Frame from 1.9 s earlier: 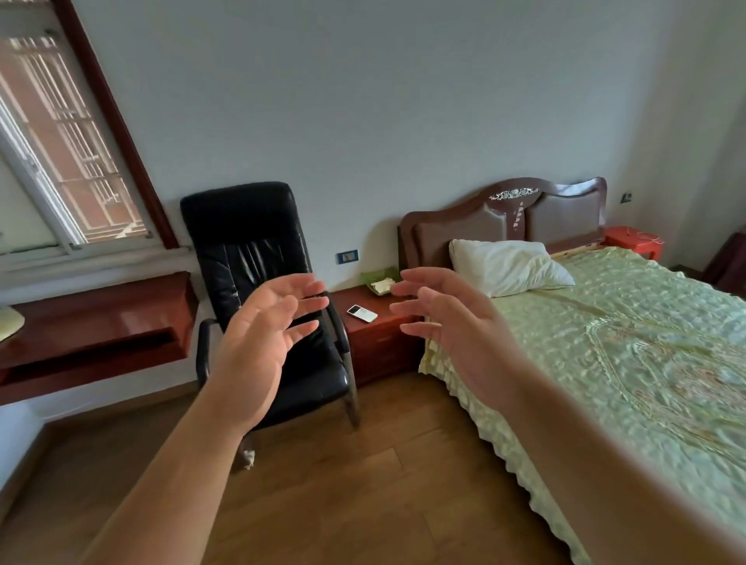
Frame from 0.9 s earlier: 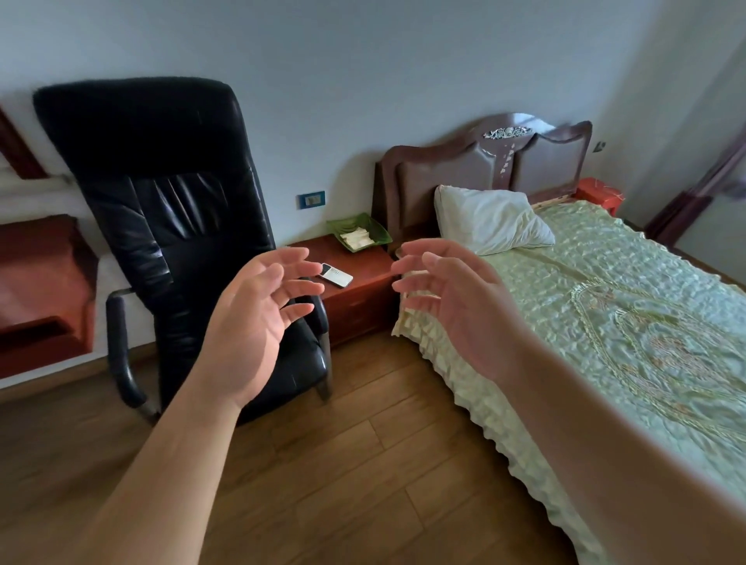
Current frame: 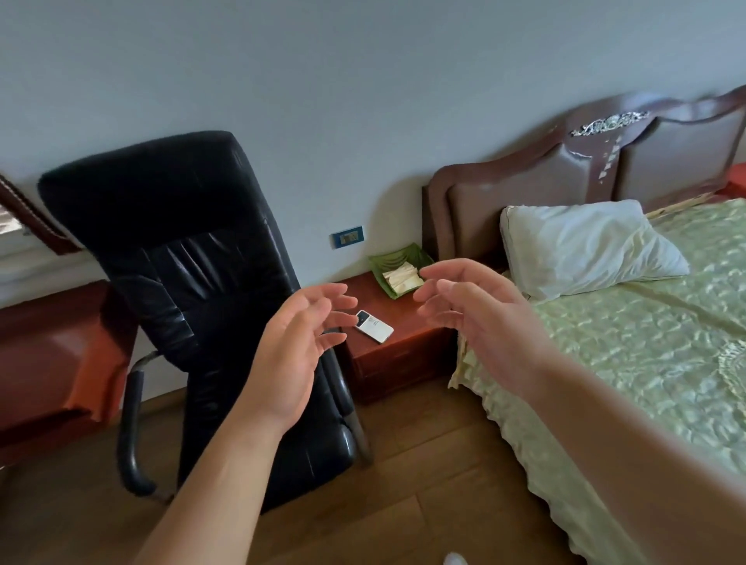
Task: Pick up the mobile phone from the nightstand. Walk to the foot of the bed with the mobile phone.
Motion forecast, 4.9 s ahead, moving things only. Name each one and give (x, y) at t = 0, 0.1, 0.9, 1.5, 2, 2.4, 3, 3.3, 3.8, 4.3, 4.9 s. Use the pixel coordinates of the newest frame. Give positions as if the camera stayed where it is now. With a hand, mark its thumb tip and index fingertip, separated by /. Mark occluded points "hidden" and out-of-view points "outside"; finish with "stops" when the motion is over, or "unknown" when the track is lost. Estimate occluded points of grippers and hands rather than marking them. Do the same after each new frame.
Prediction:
white mobile phone: (374, 326) (374, 326) (374, 326) (374, 326) (374, 326) (374, 326) (371, 325) (372, 327) (373, 324) (361, 295) (357, 233)
left hand: (328, 304)/(353, 291) (341, 288)/(362, 276) (350, 217)/(357, 219) (359, 263)/(361, 262) (361, 313)/(366, 316) (359, 332)/(359, 334) (370, 339)/(370, 331) (370, 329)/(366, 328) (371, 330)/(366, 326) (359, 295)/(354, 291) (351, 235)/(347, 229)
right hand: (441, 284)/(419, 275) (446, 269)/(425, 261) (384, 195)/(377, 197) (379, 224)/(374, 226) (389, 266)/(385, 269) (380, 302)/(377, 306) (377, 314)/(374, 315) (378, 316)/(375, 316) (380, 310)/(376, 308) (370, 263)/(365, 266) (377, 197)/(371, 196)

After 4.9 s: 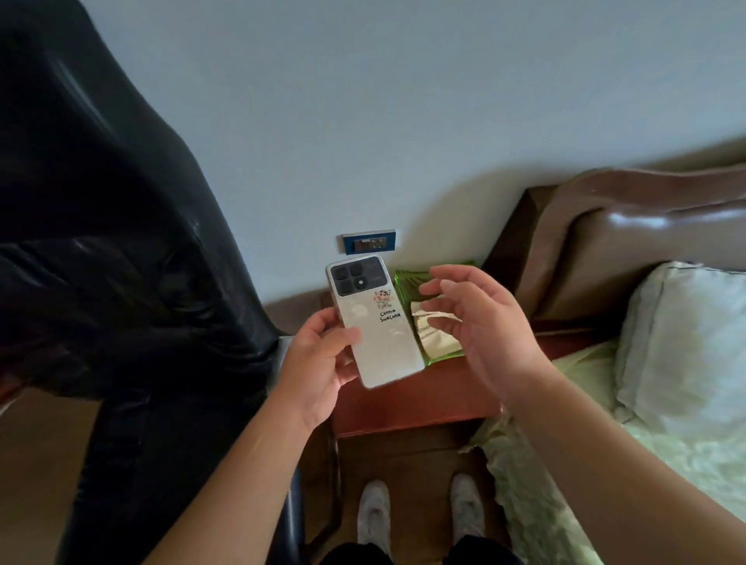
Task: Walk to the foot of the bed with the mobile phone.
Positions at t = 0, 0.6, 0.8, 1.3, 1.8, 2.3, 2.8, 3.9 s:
white mobile phone: (375, 322) (483, 344) (645, 435) hidden hidden hidden hidden hidden
left hand: (359, 334)/(354, 314) (444, 348)/(459, 307) (591, 429)/(609, 377) unknown
right hand: (442, 289)/(426, 275) outside/(700, 349) outside unknown

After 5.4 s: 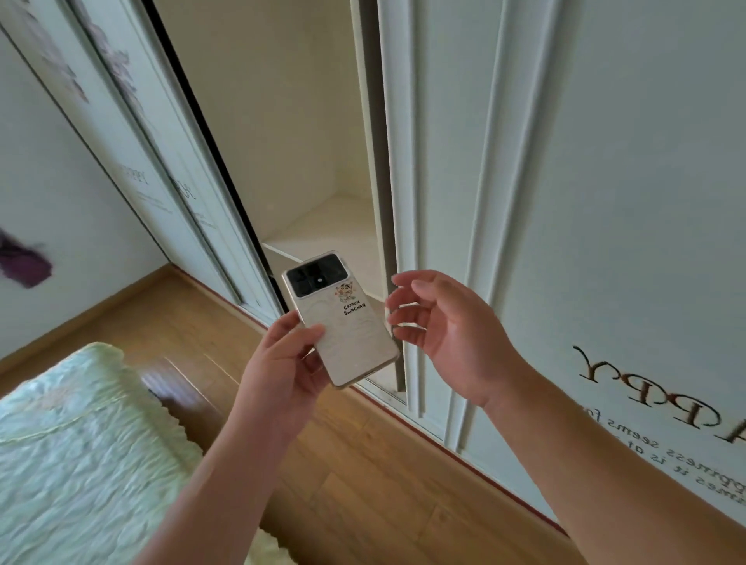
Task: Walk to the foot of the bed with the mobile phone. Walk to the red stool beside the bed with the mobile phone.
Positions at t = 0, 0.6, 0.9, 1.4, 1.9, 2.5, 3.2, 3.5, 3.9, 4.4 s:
white mobile phone: (342, 319) (214, 292) (136, 272) (63, 243) (66, 195) (32, 191) outside outside outside outside
left hand: (324, 336)/(319, 314) (203, 305)/(196, 292) (124, 283)/(120, 273) (55, 251)/(46, 245) (60, 199)/(49, 197) (27, 195)/(15, 193) outside outside outside outside
right hand: (413, 290)/(391, 285) (288, 235)/(272, 234) (193, 211)/(183, 213) (125, 190)/(114, 192) (111, 157)/(100, 158) (70, 155)/(60, 158) outside outside outside outside

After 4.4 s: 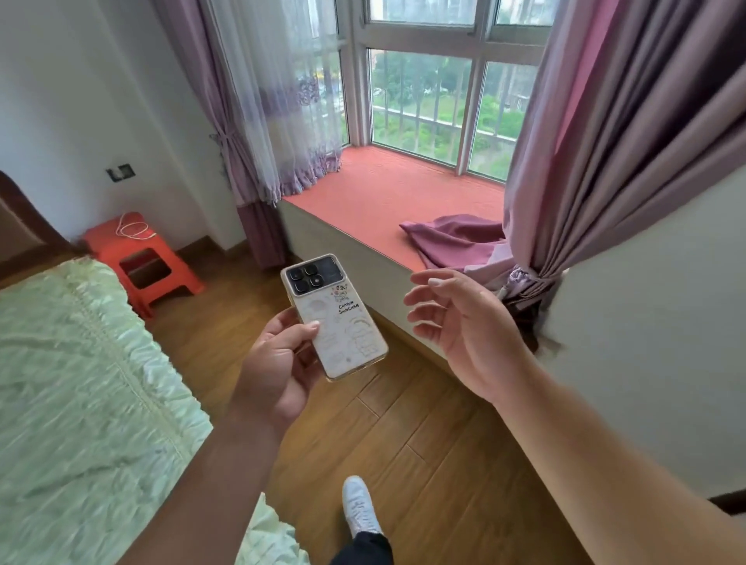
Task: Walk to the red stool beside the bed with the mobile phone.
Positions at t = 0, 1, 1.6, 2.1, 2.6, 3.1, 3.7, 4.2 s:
white mobile phone: (335, 317) (232, 174) (210, 129) (158, 134) (92, 130) (70, 139) (54, 144) (68, 185)
left hand: (316, 328)/(314, 304) (221, 181)/(218, 168) (203, 136)/(198, 123) (155, 139)/(149, 131) (88, 133)/(82, 129) (67, 140)/(58, 139) (53, 146)/(43, 145) (67, 187)/(60, 186)
right hand: (428, 287)/(410, 281) (279, 132)/(270, 135) (249, 102)/(240, 101) (188, 105)/(181, 106) (122, 97)/(115, 96) (102, 117)/(95, 115) (91, 137)/(85, 137) (117, 185)/(113, 187)

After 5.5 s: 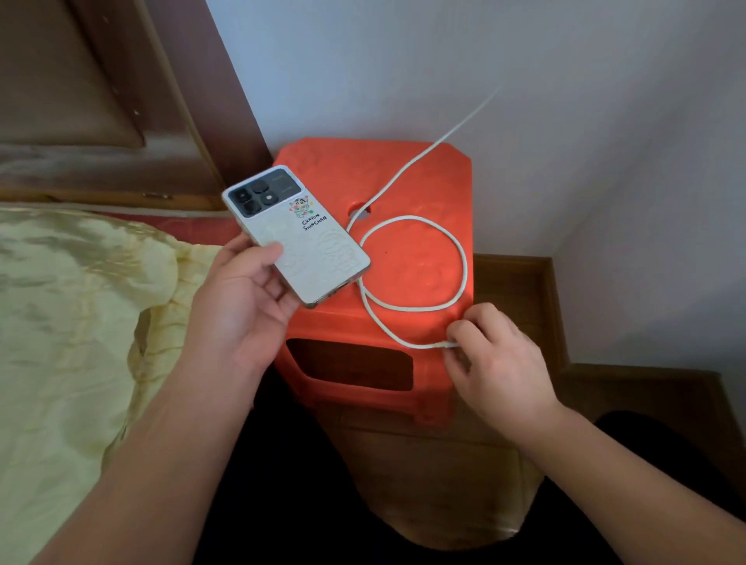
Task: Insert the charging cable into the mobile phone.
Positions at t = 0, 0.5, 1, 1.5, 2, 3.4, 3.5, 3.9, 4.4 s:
white mobile phone: (297, 235) (302, 236) (286, 231) (224, 189) (203, 191) (243, 212) (248, 215) (257, 240) (273, 236)
white charging cable: (362, 280) (364, 287) (363, 268) (337, 258) (344, 208) (335, 230) (336, 229) (335, 254) (335, 254)
left hand: (283, 250)/(263, 230) (289, 250)/(266, 228) (271, 245)/(247, 223) (208, 209)/(195, 181) (190, 210)/(181, 190) (239, 231)/(225, 211) (239, 232)/(231, 211) (237, 249)/(233, 231) (254, 245)/(253, 227)
right hand: (448, 348)/(454, 337) (424, 328)/(428, 320) (392, 244)/(390, 248) (339, 235)/(340, 244) (306, 242)/(305, 250) (306, 260)/(313, 273) (309, 261)/(311, 274) (350, 237)/(344, 247) (338, 207)/(322, 208)

